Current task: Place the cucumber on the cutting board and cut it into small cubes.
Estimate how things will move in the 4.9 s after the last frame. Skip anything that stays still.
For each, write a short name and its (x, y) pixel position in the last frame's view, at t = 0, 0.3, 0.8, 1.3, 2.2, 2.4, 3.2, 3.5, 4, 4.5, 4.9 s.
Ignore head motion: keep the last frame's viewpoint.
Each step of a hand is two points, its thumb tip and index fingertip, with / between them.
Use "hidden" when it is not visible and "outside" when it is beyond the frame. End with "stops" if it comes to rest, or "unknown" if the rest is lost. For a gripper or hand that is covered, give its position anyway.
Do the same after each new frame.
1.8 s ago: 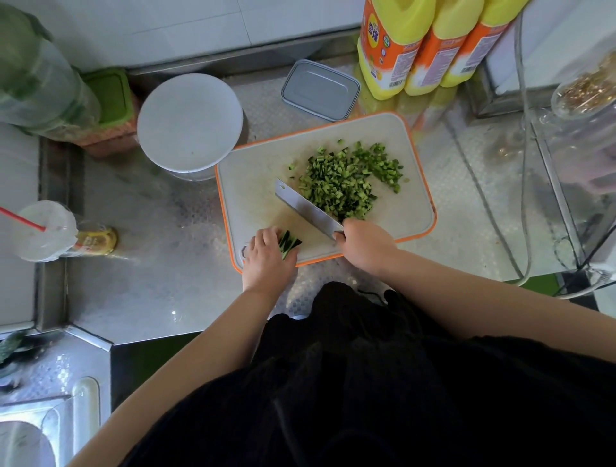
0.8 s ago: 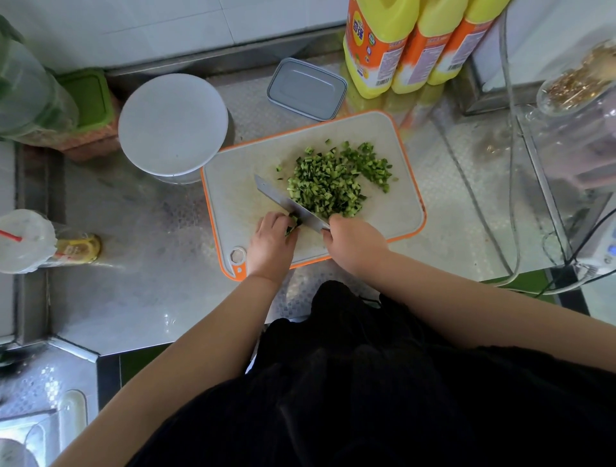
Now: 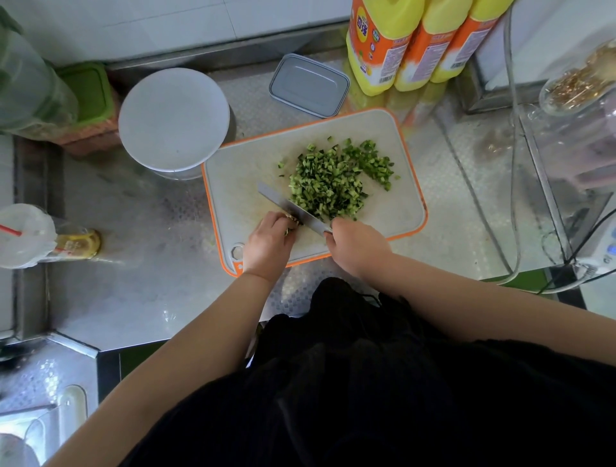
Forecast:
steel cleaver with black handle: (295, 210) (292, 215) (292, 216) (304, 210) (300, 210) (292, 218) (312, 207) (324, 189) (323, 220) (340, 226) (384, 213)
large pile of diced cucumber: (326, 181) (326, 181) (326, 181) (326, 181) (326, 181) (326, 181) (326, 181) (326, 181) (338, 191) (345, 185) (335, 193)
left hand: (293, 231)/(288, 230) (295, 228)/(292, 232) (290, 235)/(283, 233) (287, 236)/(285, 237) (285, 244)/(285, 244) (283, 242)/(282, 240) (284, 223)/(286, 222) (287, 230)/(309, 187) (288, 203)/(279, 167) (313, 219)/(313, 194) (285, 185)/(285, 191)
right hand: (327, 229)/(338, 236) (334, 234)/(336, 240) (325, 233)/(335, 238) (330, 231)/(341, 237) (325, 231)/(335, 237) (323, 236)/(333, 245) (338, 227)/(349, 238) (341, 222)/(358, 240) (354, 236)/(366, 224) (365, 249)/(379, 226) (407, 238)/(410, 232)

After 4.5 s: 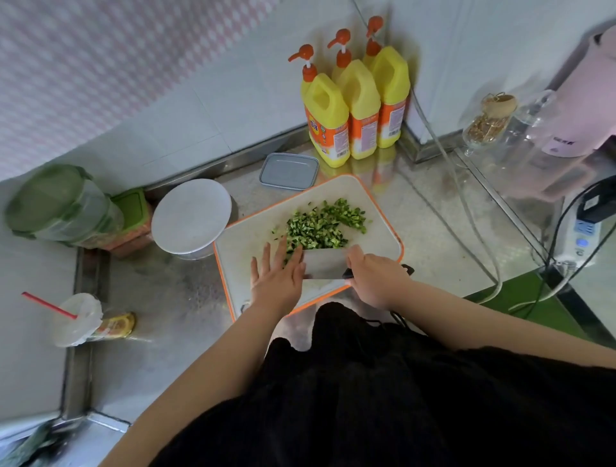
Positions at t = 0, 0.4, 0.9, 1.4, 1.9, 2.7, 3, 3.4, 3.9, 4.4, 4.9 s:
steel cleaver with black handle: (320, 264) (355, 247) (361, 237) (355, 231) (351, 231) (349, 230) (352, 230) (353, 229) (348, 232) (330, 227) (306, 233)
large pile of diced cucumber: (315, 230) (314, 240) (316, 232) (322, 231) (318, 235) (314, 232) (316, 237) (317, 238) (316, 239) (310, 242) (292, 253)
left hand: (299, 263)/(298, 245) (273, 241)/(277, 248) (280, 239)/(284, 227) (305, 216)/(304, 205) (308, 209)/(311, 204) (301, 207)/(297, 204) (312, 206)/(314, 199) (313, 207)/(318, 206) (308, 204)/(313, 205) (303, 211)/(307, 209) (291, 218)/(296, 221)
right hand: (345, 279)/(353, 258) (378, 263)/(383, 259) (380, 255)/(386, 260) (372, 252)/(380, 256) (367, 250)/(374, 255) (371, 253)/(379, 256) (373, 252)/(381, 257) (376, 254)/(384, 258) (370, 256)/(378, 260) (335, 259)/(344, 263) (314, 267)/(323, 267)

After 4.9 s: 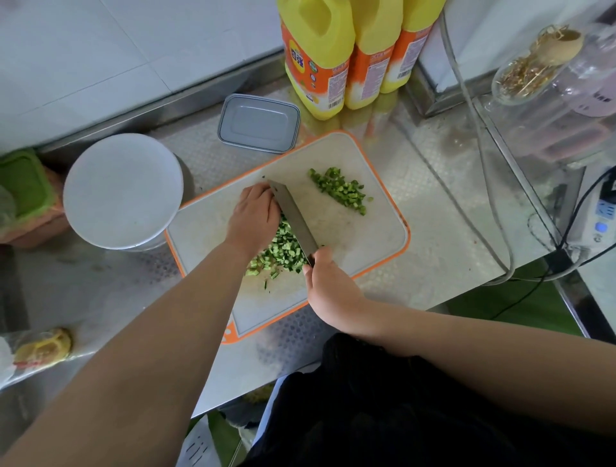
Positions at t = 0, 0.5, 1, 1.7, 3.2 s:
steel cleaver with black handle: (294, 220) (283, 213) (281, 215) (283, 233) (377, 184)
left hand: (272, 199)/(277, 199) (243, 201)/(248, 202) (236, 209)/(240, 199) (272, 263)/(279, 219) (235, 250)/(245, 222)
right hand: (306, 266)/(317, 261) (311, 244)/(317, 246) (315, 239)/(321, 242) (320, 240)/(328, 251) (416, 211)/(403, 215)

